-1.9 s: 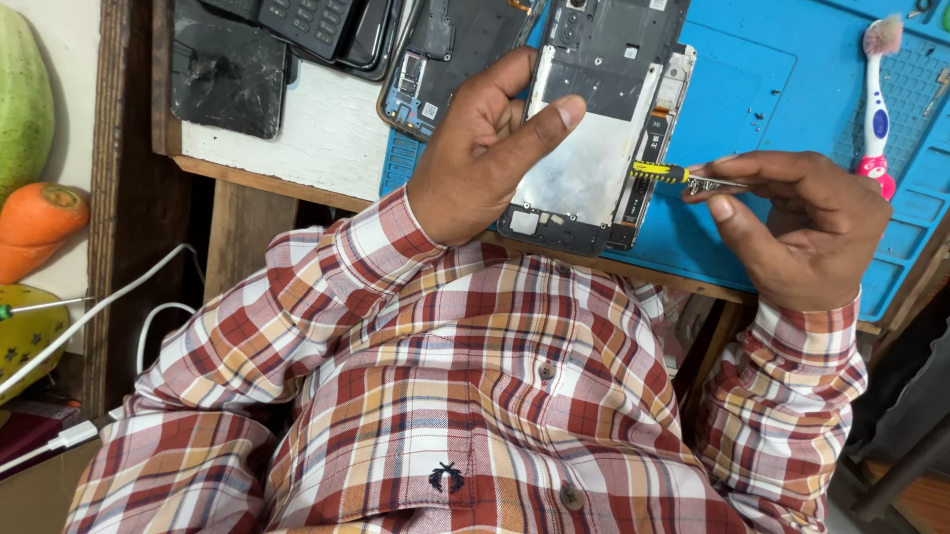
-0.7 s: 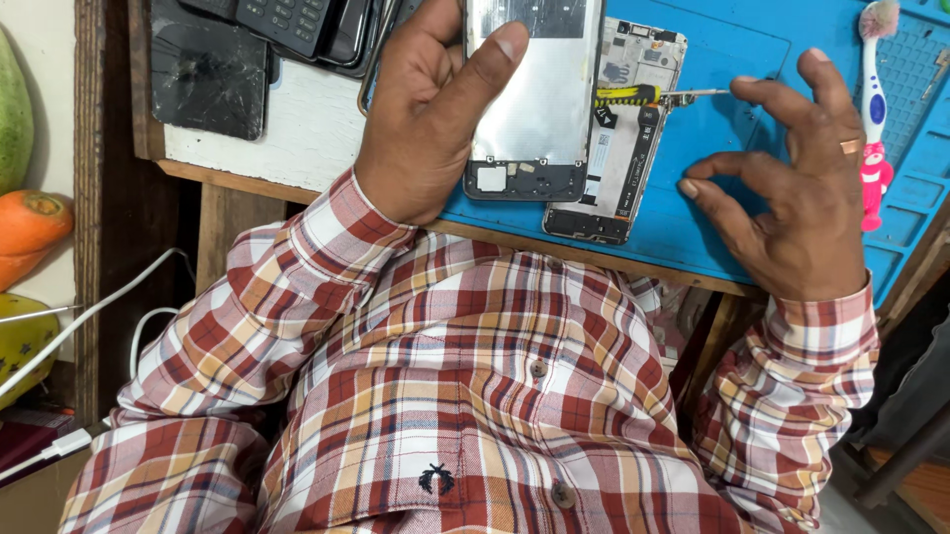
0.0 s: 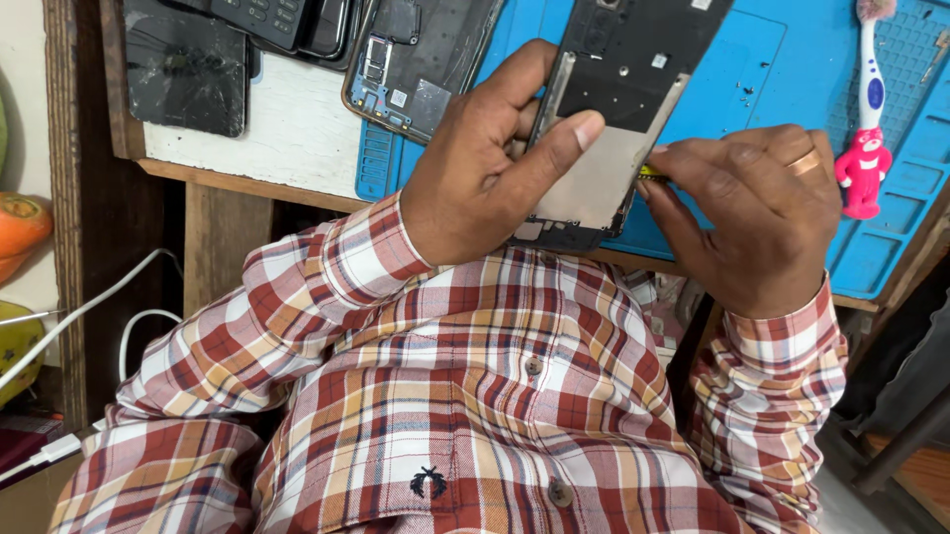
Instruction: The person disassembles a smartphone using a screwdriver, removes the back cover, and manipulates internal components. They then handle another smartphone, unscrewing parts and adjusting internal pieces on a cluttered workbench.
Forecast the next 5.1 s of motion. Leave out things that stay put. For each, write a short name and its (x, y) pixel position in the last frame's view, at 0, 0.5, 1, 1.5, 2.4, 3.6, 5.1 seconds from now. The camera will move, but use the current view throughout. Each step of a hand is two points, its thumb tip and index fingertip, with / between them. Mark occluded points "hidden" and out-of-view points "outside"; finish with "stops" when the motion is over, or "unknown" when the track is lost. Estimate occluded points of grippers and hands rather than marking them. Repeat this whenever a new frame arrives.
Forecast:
black smartphone with exposed silver plate: (617, 107) (570, 89) (569, 96) (576, 105) (587, 141) (594, 140) (597, 146)
yellow and black screwdriver: (649, 172) (919, 211) (725, 299) (695, 277) (806, 125) (801, 165) (789, 208)
left hand: (587, 123)/(593, 91) (546, 88)/(562, 25) (548, 94)/(564, 45) (553, 106)/(569, 44) (595, 159)/(613, 105) (606, 170)/(608, 155) (595, 162)/(604, 165)
right hand: (659, 186)/(674, 164) (860, 210)/(916, 173) (703, 253)/(733, 264) (678, 246)/(704, 259) (762, 135)/(779, 130) (753, 159)/(793, 145) (743, 184)/(796, 180)

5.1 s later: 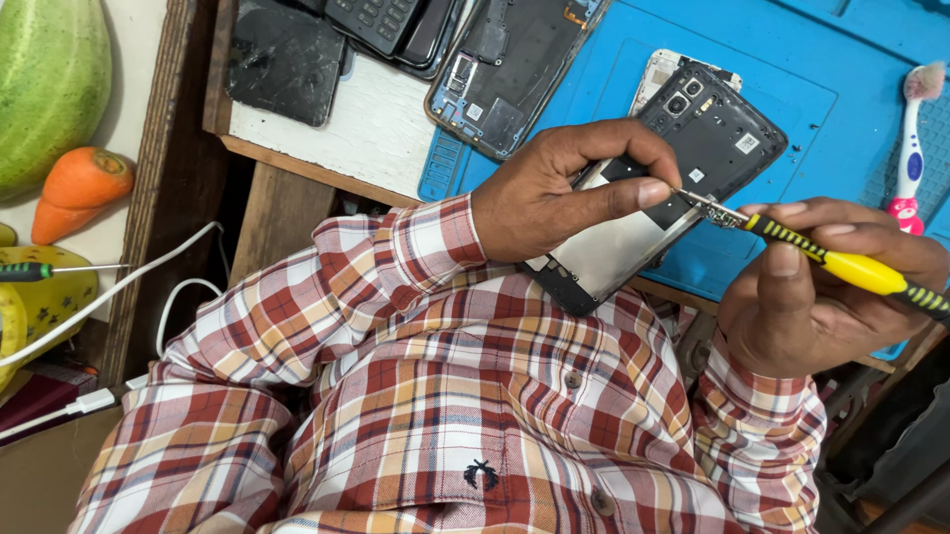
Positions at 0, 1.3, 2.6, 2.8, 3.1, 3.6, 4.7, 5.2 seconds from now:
black smartphone with exposed silver plate: (661, 181) (660, 179) (667, 170) (671, 171) (664, 162) (661, 169) stops
yellow and black screwdriver: (834, 261) (834, 263) (859, 219) (857, 217) (905, 207) (894, 199) (859, 214) (835, 209)
left hand: (659, 195)/(663, 199) (658, 202)/(659, 200) (631, 188)/(627, 57) (648, 193)/(651, 75) (643, 169)/(658, 94) (645, 180)/(652, 100) (641, 181)/(648, 112) (651, 182)/(657, 108)
right hand: (790, 233)/(841, 236) (786, 233)/(840, 237) (822, 201)/(850, 204) (818, 200)/(852, 199) (864, 196)/(886, 194) (876, 198)/(887, 195) (826, 208)/(856, 208) (794, 204)/(938, 222)

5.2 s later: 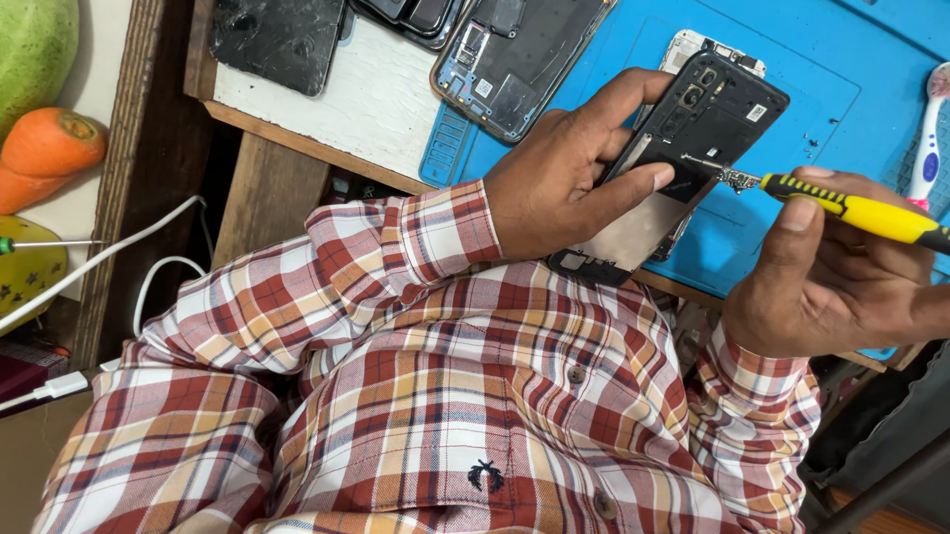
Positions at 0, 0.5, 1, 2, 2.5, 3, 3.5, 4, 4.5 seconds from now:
yellow and black screwdriver: (849, 209) (830, 222) (812, 241) (801, 250) (774, 246) (758, 254) (813, 242) (869, 190) (858, 183)
left hand: (665, 174)/(676, 95) (664, 177)/(679, 97) (665, 176)/(676, 99) (667, 165)/(683, 88) (665, 162)/(681, 65) (664, 163)/(674, 55) (655, 172)/(665, 67) (669, 176)/(701, 126) (675, 182)/(697, 147)
right hand: (807, 202)/outside (791, 204)/outside (790, 204)/outside (796, 223)/(813, 350) (750, 210)/(910, 319) (737, 232)/(883, 290) (774, 220)/outside (831, 202)/outside (813, 199)/outside

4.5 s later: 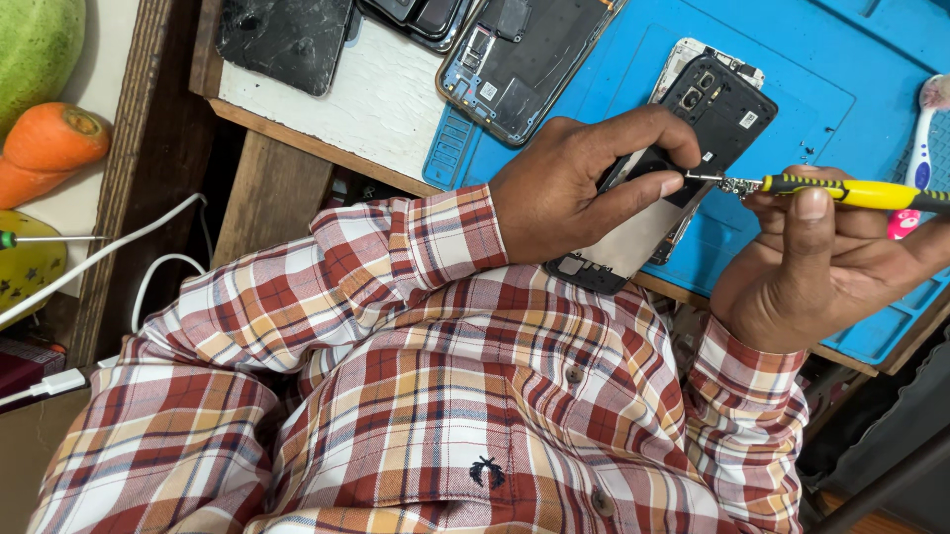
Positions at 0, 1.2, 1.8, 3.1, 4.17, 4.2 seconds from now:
yellow and black screwdriver: (849, 191) (849, 199) (842, 214) (831, 225) (743, 270) (743, 269)
left hand: (672, 188)/(694, 154) (674, 186)/(683, 168) (672, 184)/(675, 170) (655, 192)/(690, 99) (666, 193)/(685, 119) (666, 193)/(684, 119)
right hand: (806, 207)/outside (803, 215)/outside (801, 216)/(949, 227) (791, 218)/outside (714, 243)/(870, 336) (713, 242)/(863, 335)

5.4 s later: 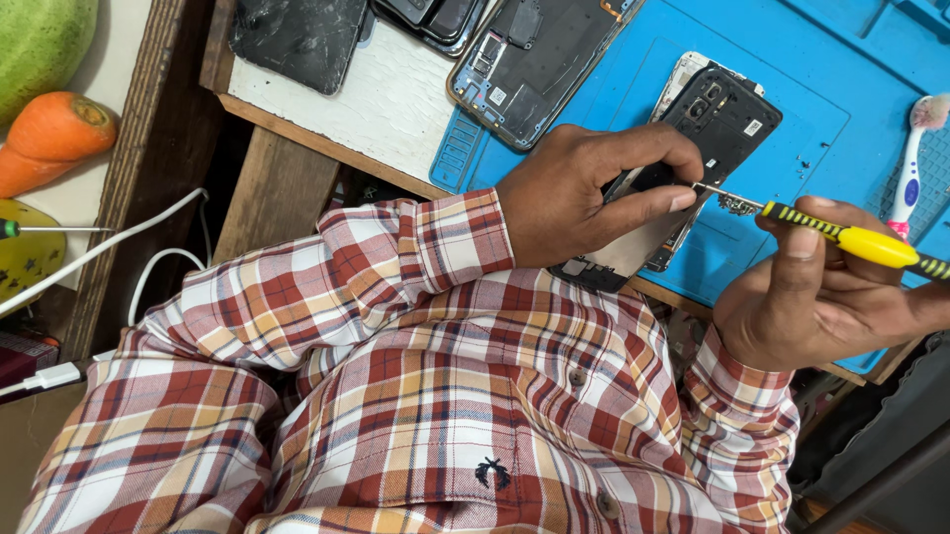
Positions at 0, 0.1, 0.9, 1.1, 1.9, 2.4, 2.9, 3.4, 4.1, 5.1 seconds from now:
yellow and black screwdriver: (851, 240) (847, 241) (862, 245) (860, 244) (852, 248) (840, 254) (858, 252) (839, 249) (830, 262) (781, 276)
left hand: (688, 205)/(697, 179) (688, 208)/(696, 180) (685, 194)/(700, 180) (681, 184)/(698, 176) (682, 190)/(700, 179) (679, 193)/(695, 181) (669, 182)/(699, 137) (671, 197)/(718, 106) (665, 200)/(719, 117) (669, 191)/(723, 105)
right hand: (806, 233)/outside (803, 236)/outside (817, 237)/outside (812, 241)/outside (805, 243)/outside (801, 247)/outside (819, 236)/outside (798, 237)/outside (799, 236)/outside (754, 239)/(929, 332)

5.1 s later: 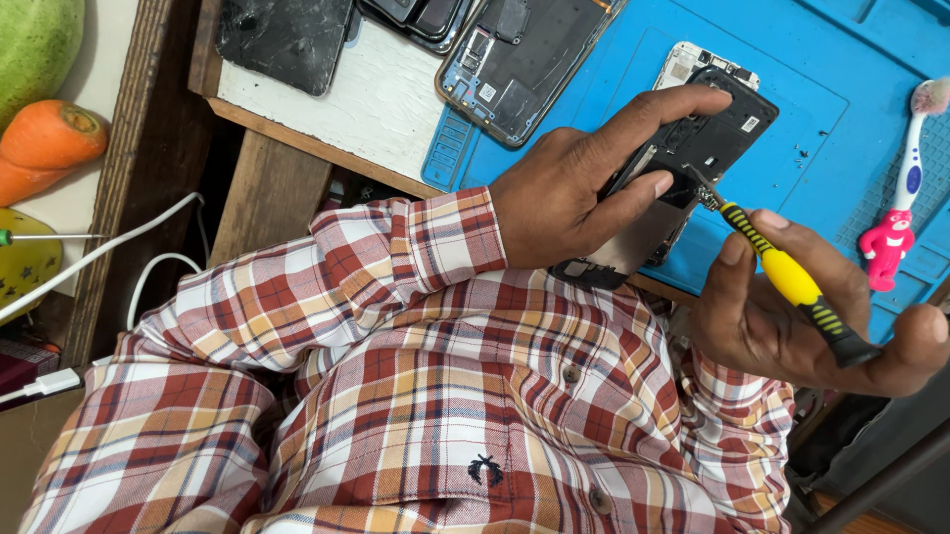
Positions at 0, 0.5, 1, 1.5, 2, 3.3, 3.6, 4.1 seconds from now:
yellow and black screwdriver: (776, 263) (769, 270) (858, 234) (846, 233) (844, 240) (815, 249) (815, 249) (800, 251)
left hand: (660, 181)/(710, 91) (659, 180)/(703, 104) (681, 206)/(690, 158) (679, 199)/(686, 177) (681, 205)/(691, 175) (657, 196)/(695, 119) (668, 196)/(697, 119) (666, 196)/(699, 117)
right hand: (748, 226)/(927, 314) (738, 234)/(914, 315) (813, 225)/outside (800, 229)/outside (802, 232)/outside (783, 226)/outside (785, 226)/outside (767, 223)/(947, 288)

